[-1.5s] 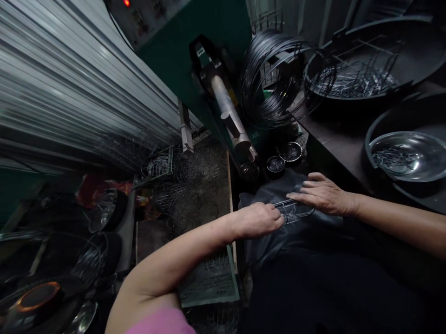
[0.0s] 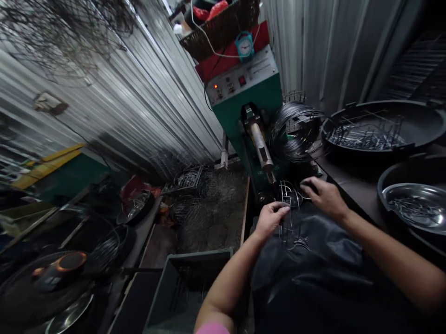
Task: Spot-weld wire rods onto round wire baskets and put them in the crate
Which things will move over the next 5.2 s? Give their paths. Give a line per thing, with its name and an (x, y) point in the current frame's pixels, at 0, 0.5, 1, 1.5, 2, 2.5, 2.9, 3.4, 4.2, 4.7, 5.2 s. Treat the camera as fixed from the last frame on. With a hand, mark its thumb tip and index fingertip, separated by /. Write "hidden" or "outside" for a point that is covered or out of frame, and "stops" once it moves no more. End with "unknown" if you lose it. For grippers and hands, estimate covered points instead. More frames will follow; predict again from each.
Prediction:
round wire basket: (290, 212) (287, 221) (286, 224) (287, 225) (288, 226) (285, 222) (288, 223) (290, 222) (295, 225) (292, 216) (290, 206)
left hand: (291, 206)/(291, 207) (296, 228)/(291, 226) (289, 221)/(283, 216) (303, 237)/(292, 231) (309, 240)/(302, 235) (305, 234)/(298, 230) (308, 235)/(303, 233) (309, 233)/(304, 232) (310, 230)/(304, 229) (298, 215)/(293, 217) (281, 212)/(277, 202)
right hand: (299, 187)/(296, 187) (295, 222)/(294, 226) (298, 233)/(298, 235) (312, 236)/(307, 231) (316, 239)/(308, 232) (313, 235)/(315, 243) (315, 234)/(319, 244) (316, 235)/(319, 246) (323, 233)/(325, 244) (304, 236)/(303, 238) (297, 200)/(298, 203)

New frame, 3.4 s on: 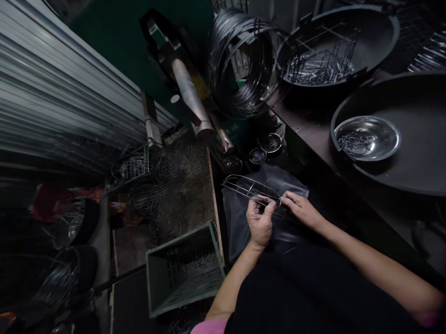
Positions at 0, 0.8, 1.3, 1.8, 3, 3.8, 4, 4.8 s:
round wire basket: (254, 192) (259, 194) (254, 187) (250, 178) (251, 188) (247, 196) (245, 197) (249, 195)
left hand: (273, 201)/(268, 201) (274, 198)/(268, 197) (260, 186)/(255, 187) (240, 189)/(235, 176) (252, 199)/(243, 192) (242, 195)/(239, 192) (206, 181)/(221, 177) (244, 198)/(238, 199)
right hand: (280, 198)/(285, 206) (287, 194)/(289, 203) (269, 203)/(268, 205) (256, 170)/(258, 170) (261, 175)/(257, 172) (260, 180)/(257, 175) (258, 183)/(257, 175) (256, 186)/(253, 180)

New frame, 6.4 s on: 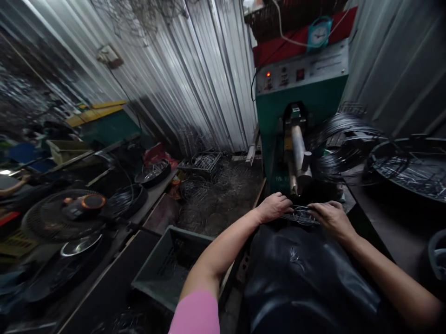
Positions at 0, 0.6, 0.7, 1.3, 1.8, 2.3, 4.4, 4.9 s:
round wire basket: (300, 214) (297, 230) (297, 231) (297, 226) (296, 209) (298, 212) stops
left hand: (295, 212)/(288, 207) (292, 219)/(287, 216) (291, 220)/(287, 217) (293, 218)/(288, 214) (292, 198)/(290, 197) (293, 196)/(291, 195) (284, 247)/(283, 237) (284, 255)/(285, 248)
right hand: (310, 210)/(307, 208) (308, 219)/(305, 217) (307, 221)/(305, 219) (308, 218)/(305, 217) (306, 197)/(305, 199) (305, 195)/(304, 198) unknown

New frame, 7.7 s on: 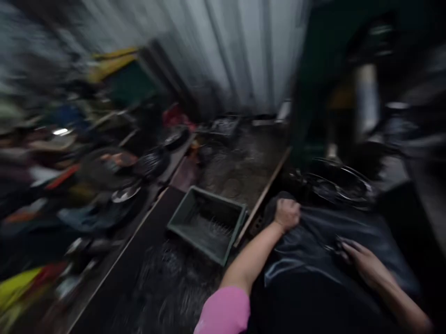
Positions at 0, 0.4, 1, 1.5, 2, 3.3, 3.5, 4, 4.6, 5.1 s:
round wire basket: (336, 184) (336, 184) (336, 184) (336, 184) (336, 184) (297, 172) (291, 172) (322, 225) (342, 192) (311, 186)
small bent wire rod: (336, 248) (361, 246) (376, 248) (398, 247) (412, 256) (409, 252) (410, 254) (413, 261) stops
left hand: (302, 214)/(301, 213) (301, 213)/(302, 211) (302, 213)/(303, 210) (335, 209)/(334, 209) (343, 202)/(366, 207) (298, 192)/(299, 193) (285, 194)/(285, 194) (296, 225)/(289, 223) (309, 206)/(298, 179) (292, 192)/(287, 174)
right hand: (330, 234)/(329, 240) (359, 250)/(356, 253) (377, 254)/(374, 256) (397, 245)/(391, 246) (406, 254)/(401, 254) (403, 251)/(402, 251) (402, 250)/(403, 256) (412, 261)/(408, 259) (407, 260)/(406, 256) (407, 259)/(406, 255)

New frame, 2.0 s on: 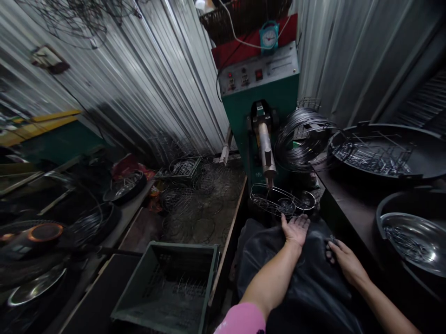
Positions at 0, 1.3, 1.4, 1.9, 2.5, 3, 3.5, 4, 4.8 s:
round wire basket: (283, 200) (249, 195) (244, 197) (278, 238) (278, 204) (262, 206) (265, 204) (268, 201) (264, 195)
left hand: (281, 213)/(296, 212) (246, 215)/(248, 216) (235, 221)/(236, 220) (249, 249)/(245, 249) (246, 226)/(236, 205) (242, 216)/(235, 201) (246, 215)/(237, 202) (248, 213)/(240, 204) (241, 196)/(238, 201)
right hand: (326, 241)/(326, 243) (324, 240)/(324, 240) (323, 239)/(326, 244) (331, 245)/(329, 245) (330, 246)/(329, 243) (330, 245)/(329, 242) (328, 245)/(329, 242) (330, 244)/(330, 240) (321, 236)/(320, 236)

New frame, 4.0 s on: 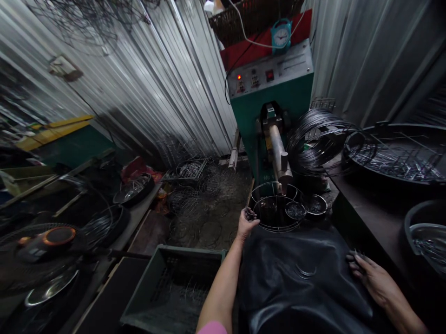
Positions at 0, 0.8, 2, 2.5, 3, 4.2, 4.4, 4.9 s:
round wire basket: (277, 206) (273, 201) (270, 194) (271, 194) (270, 192) stops
small bent wire rod: (354, 253) (345, 247) (292, 207) (291, 208) (287, 207) (288, 199) stops
left hand: (259, 220)/(250, 210) (252, 203)/(249, 208) (251, 193)/(244, 199) (251, 192)/(245, 198) (250, 190)/(244, 197) (253, 187)/(247, 193) stops
right hand: (351, 257)/(351, 253) (341, 249)/(340, 247) (290, 210)/(289, 211) (289, 209)/(286, 209) (285, 211)/(284, 213) (287, 202)/(285, 204) stops

